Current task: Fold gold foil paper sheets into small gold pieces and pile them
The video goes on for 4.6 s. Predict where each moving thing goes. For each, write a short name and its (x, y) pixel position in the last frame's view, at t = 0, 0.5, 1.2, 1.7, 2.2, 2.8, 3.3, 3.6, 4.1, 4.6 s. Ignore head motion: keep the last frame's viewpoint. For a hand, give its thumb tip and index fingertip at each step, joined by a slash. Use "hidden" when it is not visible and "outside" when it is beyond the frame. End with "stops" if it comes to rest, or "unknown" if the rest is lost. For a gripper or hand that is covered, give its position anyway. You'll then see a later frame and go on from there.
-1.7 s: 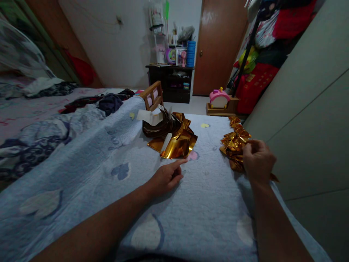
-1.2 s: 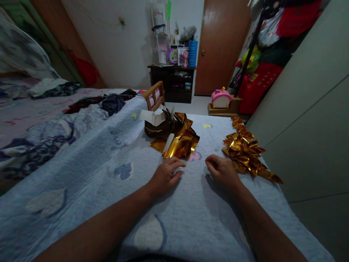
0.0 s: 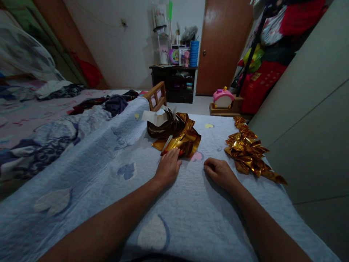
left hand: (180, 161)/(180, 150) (177, 160)/(182, 153) (180, 157)/(180, 155) (182, 157)/(183, 150) (177, 156)/(183, 152) (179, 154)/(181, 154) (179, 153)/(180, 155) (179, 153)/(177, 155) (177, 151)/(179, 153) (180, 159)/(183, 157)
right hand: (207, 167)/(204, 169) (206, 167)/(203, 169) (206, 168)/(203, 169) (206, 168)/(204, 170) (207, 169)/(204, 170) (206, 168)/(203, 170) (206, 168)/(203, 170) (202, 169)/(199, 167) (195, 171)/(191, 153) (193, 173)/(189, 157)

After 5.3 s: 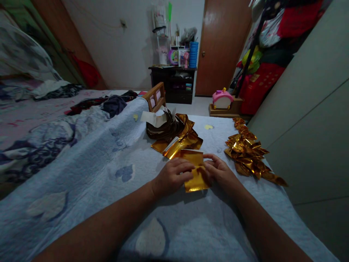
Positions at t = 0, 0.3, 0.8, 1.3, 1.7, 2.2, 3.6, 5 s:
gold foil paper sheet with white back: (195, 172) (201, 166) (201, 172) (197, 178) (195, 178) (196, 183) (195, 177) (195, 177)
left hand: (193, 176)/(192, 178) (185, 167)/(192, 164) (194, 172)/(195, 161) (193, 180)/(199, 171) (194, 183)/(195, 178) (192, 182)/(189, 181) (194, 172)/(189, 172) (192, 168)/(190, 173)
right hand: (202, 164)/(201, 159) (205, 168)/(205, 163) (203, 168)/(204, 163) (204, 187)/(197, 174) (202, 180)/(197, 182) (202, 178)/(202, 180) (199, 171)/(200, 175) (200, 169)/(203, 177)

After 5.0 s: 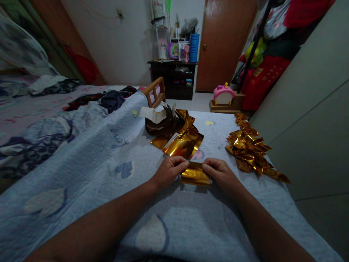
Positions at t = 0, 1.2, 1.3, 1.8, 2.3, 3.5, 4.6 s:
gold foil paper sheet with white back: (196, 174) (195, 179) (195, 179) (193, 177) (193, 180) (190, 179) (193, 179)
left hand: (192, 164)/(190, 170) (186, 170)/(186, 175) (186, 170)/(185, 175) (187, 169)/(189, 169) (190, 177)/(192, 179) (192, 190)/(194, 177) (194, 196)/(192, 177)
right hand: (201, 165)/(203, 173) (200, 170)/(201, 174) (200, 170)/(201, 174) (199, 170)/(199, 171) (196, 170)/(195, 175) (188, 180)/(193, 175) (194, 186)/(198, 170)

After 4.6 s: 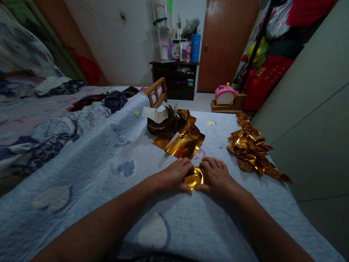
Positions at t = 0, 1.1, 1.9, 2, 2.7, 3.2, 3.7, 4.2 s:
left hand: (195, 195)/(193, 176) (194, 193)/(194, 176) (188, 191)/(195, 175) (189, 192)/(195, 176) (188, 194)/(194, 177) (191, 192)/(194, 179) (193, 195)/(196, 179) (191, 196)/(196, 179)
right hand: (195, 185)/(199, 170) (199, 182)/(195, 184) (195, 183)/(192, 174) (198, 184)/(194, 171) (215, 182)/(204, 157) (203, 189)/(200, 182) (204, 189)/(196, 180) (203, 186)/(196, 180)

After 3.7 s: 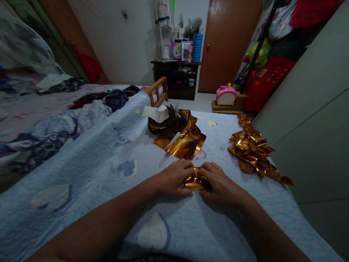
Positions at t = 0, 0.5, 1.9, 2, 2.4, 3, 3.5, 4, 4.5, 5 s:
left hand: (193, 196)/(197, 180) (192, 197)/(197, 180) (189, 190)/(193, 186) (189, 190)/(194, 187) (189, 193)/(197, 185) (190, 190)/(197, 187) (191, 188)/(198, 187) (188, 182)/(199, 178) (194, 188)/(198, 184) (196, 183)/(199, 182)
right hand: (204, 190)/(196, 181) (204, 187)/(196, 181) (205, 188)/(198, 184) (206, 189)/(199, 184) (206, 187)/(200, 184) (205, 189)/(199, 184) (205, 188)/(199, 184) (205, 183)/(198, 180) stops

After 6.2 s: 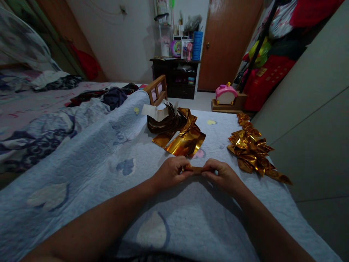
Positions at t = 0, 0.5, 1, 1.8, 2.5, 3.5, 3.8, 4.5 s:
left hand: (191, 172)/(190, 174) (188, 169)/(192, 169) (195, 185)/(197, 181) (191, 180)/(189, 183) (191, 181)/(185, 182) (189, 178)/(185, 181) (189, 178)/(184, 181) (194, 181)/(197, 183)

